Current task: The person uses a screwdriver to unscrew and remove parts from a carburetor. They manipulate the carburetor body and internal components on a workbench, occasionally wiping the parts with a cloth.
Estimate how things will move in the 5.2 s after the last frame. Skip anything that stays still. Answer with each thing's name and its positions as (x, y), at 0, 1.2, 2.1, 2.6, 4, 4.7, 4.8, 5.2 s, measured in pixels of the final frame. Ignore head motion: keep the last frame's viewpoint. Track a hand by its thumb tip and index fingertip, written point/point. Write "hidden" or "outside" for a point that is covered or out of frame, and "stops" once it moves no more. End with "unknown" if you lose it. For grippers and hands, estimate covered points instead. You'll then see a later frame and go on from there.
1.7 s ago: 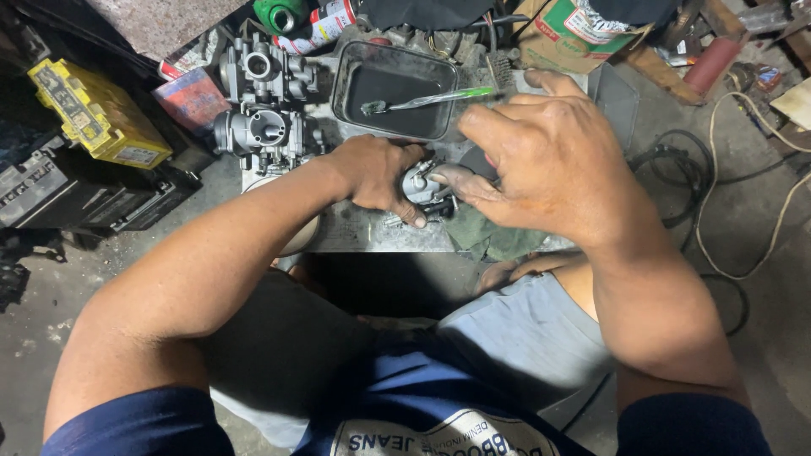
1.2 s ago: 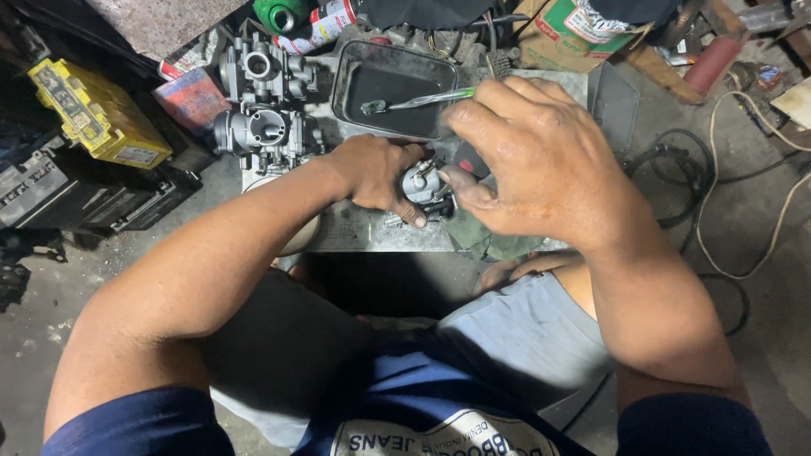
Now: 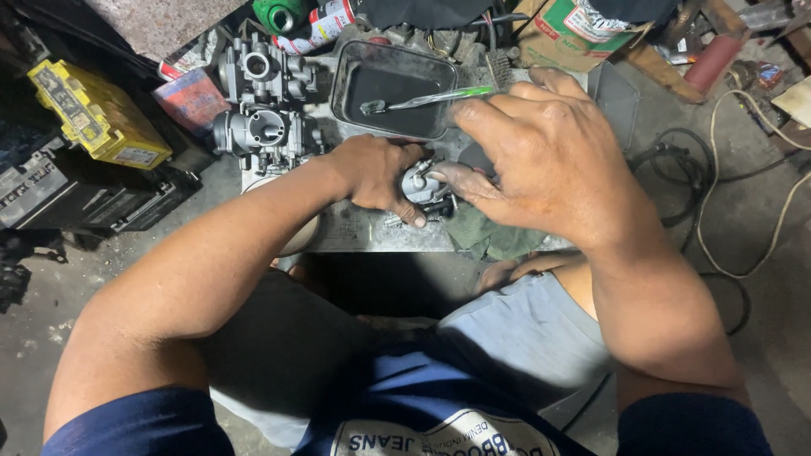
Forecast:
black and red screwdriver: (473, 160) (470, 162) (469, 161) (467, 163) (477, 169) (502, 181) (504, 167) (502, 162)
left hand: (422, 230)/(422, 148) (422, 231)/(423, 148) (422, 230)/(423, 149) (423, 231)/(422, 150) (425, 230)/(420, 149) (427, 230)/(419, 155) (430, 228)/(417, 158) (430, 227)/(409, 174)
right hand: (444, 175)/(470, 128) (458, 182)/(447, 105) (464, 180)/(463, 130) (451, 181)/(480, 143) (480, 198)/(477, 156) (479, 197)/(459, 200) (491, 178)/(477, 199) (489, 159)/(481, 185)

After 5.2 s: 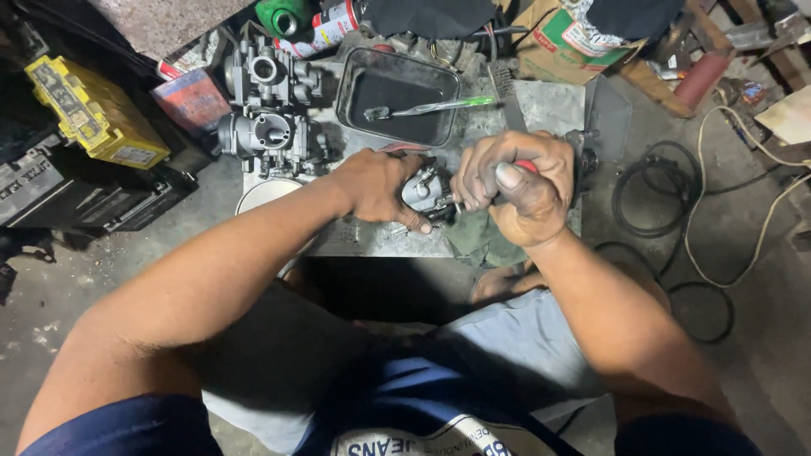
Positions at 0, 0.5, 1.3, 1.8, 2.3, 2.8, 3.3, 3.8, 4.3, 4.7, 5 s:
black and red screwdriver: (509, 174) (479, 177) (447, 125) (444, 129) (417, 135) (381, 134) (391, 137) (433, 124) (514, 105) (503, 140) (494, 139)
left hand: (432, 233)/(410, 180) (412, 221)/(398, 162) (413, 219)/(409, 170) (414, 219)/(410, 174) (414, 220)/(409, 176) (410, 222)/(410, 159) (409, 217)/(405, 158) (407, 220)/(406, 179) (413, 222)/(402, 184) (417, 222)/(390, 192) (442, 223)/(423, 160)
right hand: (498, 170)/(488, 194) (447, 201)/(446, 186) (415, 151)/(419, 133) (411, 154)/(417, 136) (410, 158)/(434, 81) (408, 164)/(418, 100) (402, 158)/(428, 106) (421, 145)/(430, 97) (502, 131)/(525, 109) (495, 172)/(517, 155) (488, 171)/(513, 152)

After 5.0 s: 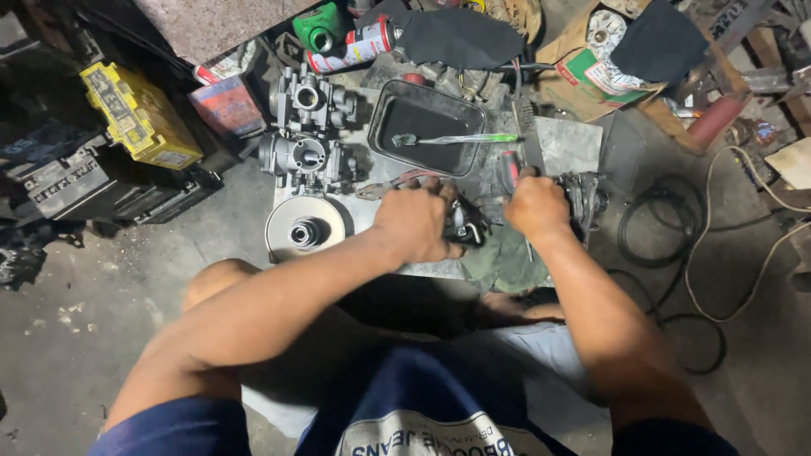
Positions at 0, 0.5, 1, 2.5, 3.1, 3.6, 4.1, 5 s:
small silver carburetor: (459, 223) (463, 221) (467, 222) (450, 224) (442, 229) (449, 225) (451, 223) (458, 225)
left hand: (460, 254)/(446, 192) (461, 250)/(459, 179) (451, 226)/(456, 203) (424, 202)/(444, 228) (425, 232)/(432, 254) (405, 212)/(387, 216) (435, 207)/(434, 193) (451, 240)/(448, 198)
right hand: (504, 201)/(528, 185) (509, 199)/(529, 181) (508, 196)/(529, 180) (471, 192)/(475, 190) (450, 209)/(456, 191) (496, 190)/(494, 173) (498, 194)/(499, 179) (471, 207)/(474, 200)

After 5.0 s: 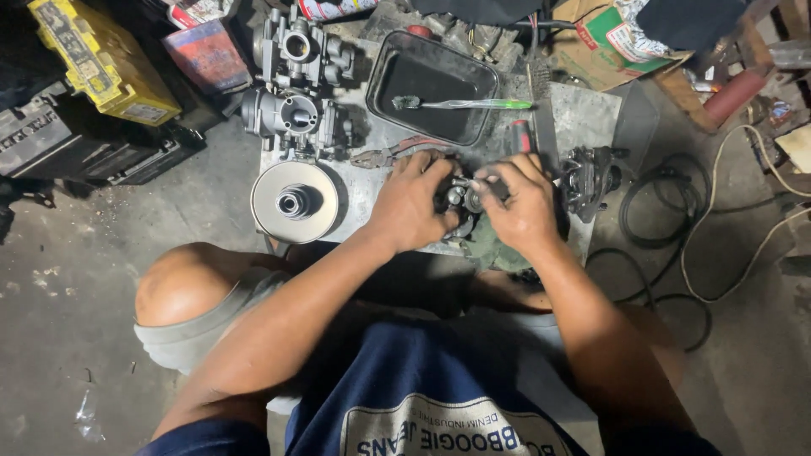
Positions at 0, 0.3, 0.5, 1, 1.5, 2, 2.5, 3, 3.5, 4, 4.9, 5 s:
black and red screwdriver: (522, 142) (522, 142) (522, 142) (522, 142) (522, 142) (522, 142) (525, 157) (531, 161) (567, 144) (557, 151) (539, 184) (537, 197)
left hand: (452, 218)/(451, 172) (451, 218)/(451, 173) (450, 217)/(452, 174) (449, 215)/(452, 174) (447, 215)/(451, 174) (447, 214)/(450, 173) (451, 214)/(450, 175) (454, 205)/(457, 186) stops
right hand: (476, 183)/(480, 175) (472, 190)/(473, 184) (471, 193)/(474, 186) (473, 193)/(476, 188) (473, 201)/(476, 194) (470, 198)/(473, 193) (524, 186)/(535, 166) (528, 188)/(535, 178) (537, 161)/(562, 132) (524, 169)/(545, 142) (501, 194)/(517, 179) (491, 200)/(510, 194)

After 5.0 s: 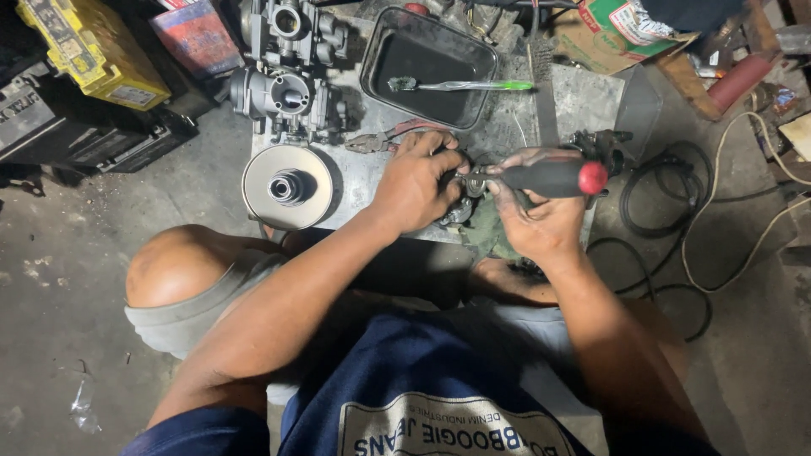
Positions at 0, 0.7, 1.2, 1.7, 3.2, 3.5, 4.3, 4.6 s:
black and red screwdriver: (535, 177) (554, 171) (540, 171) (549, 163) (548, 167) (545, 173) (552, 166) (552, 172)
left hand: (453, 186)/(457, 168) (451, 193)/(454, 170) (451, 194)/(457, 169) (458, 196)/(460, 161) (460, 202)/(465, 169) (462, 200)/(465, 168) (456, 197)/(459, 169) (453, 196)/(459, 170)
right hand: (488, 180)/(507, 174) (530, 174)/(604, 136) (525, 182)/(581, 133) (516, 165)/(591, 139) (562, 172)/(583, 125) (530, 164)/(579, 131) (554, 169)/(588, 126) (526, 166)/(575, 144)

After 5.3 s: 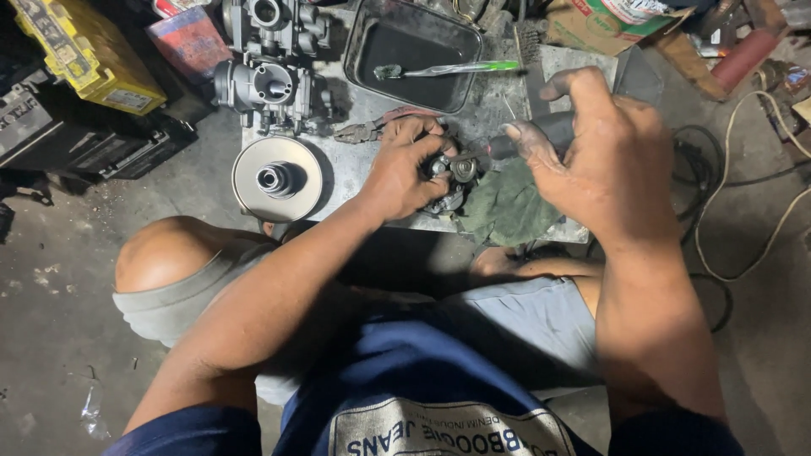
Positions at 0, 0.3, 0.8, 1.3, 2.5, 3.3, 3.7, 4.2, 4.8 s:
left hand: (448, 183)/(450, 153) (445, 181)/(447, 150) (437, 192)/(439, 136) (437, 195)/(447, 146) (446, 173)/(421, 120) (446, 174)/(421, 121) (442, 176)/(429, 127) stops
right hand: (513, 131)/(550, 101) (515, 130)/(557, 94) (534, 150)/(548, 96) (535, 151)/(552, 99) (525, 149)/(550, 105) (533, 139)/(554, 104) (544, 140)/(556, 96) (531, 139)/(557, 94) (529, 148)/(545, 105)

